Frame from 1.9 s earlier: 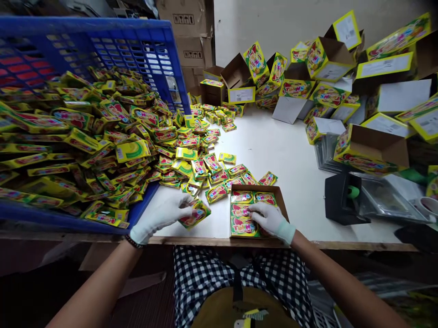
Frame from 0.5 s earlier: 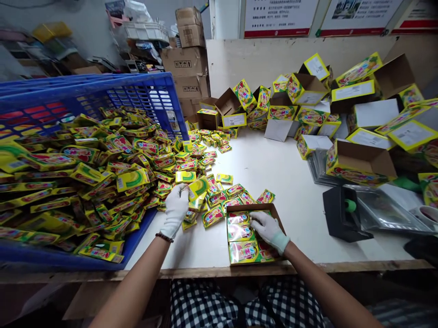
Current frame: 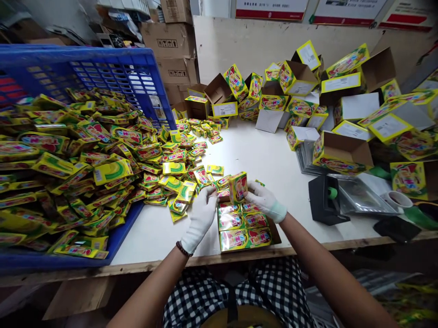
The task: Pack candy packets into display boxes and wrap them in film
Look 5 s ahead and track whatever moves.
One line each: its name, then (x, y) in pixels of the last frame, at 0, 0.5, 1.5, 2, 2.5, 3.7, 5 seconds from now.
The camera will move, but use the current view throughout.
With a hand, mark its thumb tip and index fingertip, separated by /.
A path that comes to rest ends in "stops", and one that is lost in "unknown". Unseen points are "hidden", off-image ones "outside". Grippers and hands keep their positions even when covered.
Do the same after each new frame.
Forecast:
yellow-green candy packet: (238, 187) (227, 206) stops
yellow-green candy packet: hidden (202, 207) (202, 207) (202, 207) (202, 207) (207, 203) (184, 196)
left hand: (218, 194)/(219, 191) (234, 226)/(232, 212) (238, 238)/(233, 239) (215, 215)/(217, 205) (188, 199)/(180, 191) (205, 212)/(203, 202) (186, 206)/(175, 197)
right hand: (242, 194)/(236, 189) (234, 204)/(231, 206) (224, 212)/(224, 214) (227, 220)/(232, 205) (243, 224)/(248, 210) (260, 240)/(251, 226) (258, 212)/(253, 209)

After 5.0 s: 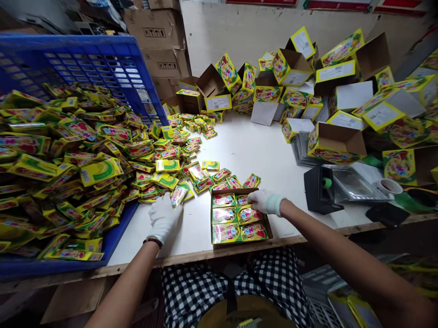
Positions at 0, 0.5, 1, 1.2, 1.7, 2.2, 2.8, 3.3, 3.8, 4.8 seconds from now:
yellow-green candy packet: (179, 194) (220, 192) (247, 195) (247, 195) (245, 197) (245, 198) (244, 200) hidden hidden hidden
yellow-green candy packet: (252, 181) (252, 181) (252, 181) (252, 181) (252, 181) (251, 181) (259, 188) (246, 205) (223, 236) (220, 232)
yellow-green candy packet: hidden hidden hidden hidden hidden hidden hidden (193, 185) (214, 203) (221, 217)
left hand: (182, 203)/(170, 195) (216, 204)/(208, 187) (238, 206)/(238, 192) (243, 221)/(240, 219) (251, 216)/(251, 209) (264, 225)/(258, 203) (210, 172)/(190, 164) (200, 187)/(187, 176) (213, 202)/(209, 197) (172, 202)/(178, 200)
right hand: (254, 206)/(249, 203) (250, 211)/(249, 210) (254, 189)/(249, 186) (257, 190)/(251, 187) (253, 192)/(249, 192) (259, 182)/(251, 178) (267, 193)/(265, 181) (254, 216)/(246, 199) (232, 235)/(229, 234) (225, 213)/(223, 207)

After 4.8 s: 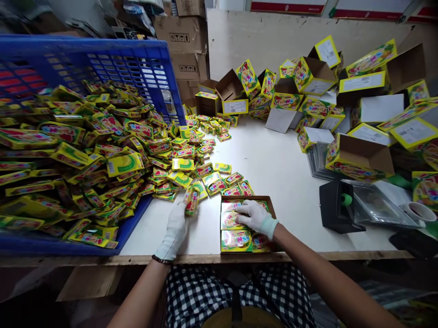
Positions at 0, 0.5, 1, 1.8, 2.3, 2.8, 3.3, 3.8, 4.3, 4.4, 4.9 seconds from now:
yellow-green candy packet: (192, 200) (234, 194) (236, 203) (231, 201) hidden hidden hidden hidden hidden hidden hidden
yellow-green candy packet: (200, 190) (200, 190) (200, 190) (200, 190) (200, 190) (199, 187) (234, 200) (257, 236) (259, 235) (263, 237) (263, 237)
left hand: (186, 200)/(191, 198) (226, 193)/(227, 186) (235, 214)/(234, 207) (222, 211)/(225, 201) (213, 204)/(218, 201) (207, 194)/(202, 186) (229, 202)/(232, 204) (250, 242)/(254, 236) (218, 185)/(218, 182) (218, 185)/(217, 176) (230, 193)/(221, 179)
right hand: (236, 217)/(234, 211) (243, 196)/(243, 185) (243, 203)/(239, 196) (247, 216)/(246, 201) (223, 227)/(223, 207) (219, 223)/(218, 206) (237, 206)/(230, 191) (257, 231)/(255, 229) (262, 240)/(261, 238) (264, 243)/(261, 242) (252, 207)/(249, 195)

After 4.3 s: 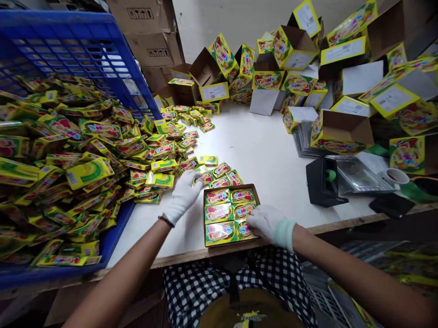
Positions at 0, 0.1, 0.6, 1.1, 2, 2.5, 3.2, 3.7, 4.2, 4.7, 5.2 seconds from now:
yellow-green candy packet: (204, 179) (203, 178) (207, 181) (242, 207) (245, 210) hidden hidden hidden hidden hidden hidden
yellow-green candy packet: hidden hidden hidden (201, 174) (232, 180) (233, 195) (240, 195) hidden hidden hidden hidden
yellow-green candy packet: (221, 170) (221, 170) (221, 170) (221, 170) (221, 170) (221, 170) (219, 167) (223, 200) (214, 237) stops
yellow-green candy packet: hidden hidden hidden hidden hidden hidden hidden (168, 182) (171, 181) (191, 195) (212, 216)
left hand: (201, 182)/(202, 179) (204, 182)/(201, 172) (214, 189)/(202, 176) (203, 178)/(200, 171) (230, 184)/(232, 179) (234, 202)/(234, 190) (223, 174)/(218, 168) (226, 211)/(219, 196) (170, 188)/(170, 180) (192, 195)/(198, 198) (168, 194)/(166, 186)
right hand: (251, 231)/(250, 229) (253, 233)/(251, 232) (237, 201)/(234, 188) (245, 205)/(241, 206) (241, 184)/(234, 176) (237, 198)/(238, 183) (232, 210)/(232, 194) (230, 205)/(234, 186) (212, 230)/(212, 233) (216, 218)/(215, 203) (215, 205)/(213, 209)

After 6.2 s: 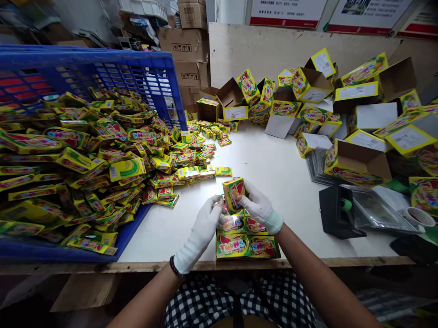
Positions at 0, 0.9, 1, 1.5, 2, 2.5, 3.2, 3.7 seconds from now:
yellow-green candy packet: (234, 194) (228, 206) (228, 206) (232, 205) stops
yellow-green candy packet: (247, 193) (247, 193) (247, 193) (247, 191) (260, 195) (279, 219) (258, 243) (256, 240)
left hand: (222, 203)/(226, 200) (244, 254)/(247, 246) (242, 255)/(246, 246) (248, 254)/(254, 239) (255, 238)/(255, 219) (254, 228)/(253, 211) (210, 178)/(209, 178) (213, 182)/(213, 175)
right hand: (239, 195)/(233, 180) (230, 204)/(225, 200) (226, 207)/(224, 198) (244, 188)/(243, 177) (261, 203)/(259, 187) (287, 223)/(277, 211) (257, 256)/(253, 232) (260, 232)/(253, 217)

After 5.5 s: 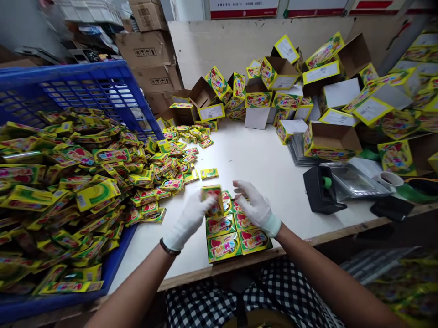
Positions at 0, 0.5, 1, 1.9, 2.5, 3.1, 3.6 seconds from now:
yellow-green candy packet: hidden (246, 187) (242, 201) (240, 202) (238, 209) (233, 205) (239, 201)
right hand: (239, 196)/(233, 186) (246, 183)/(237, 180) (236, 204)/(235, 205) (242, 220)/(236, 210) (247, 218)/(238, 207) (241, 215)/(232, 204) (242, 224)/(237, 207)

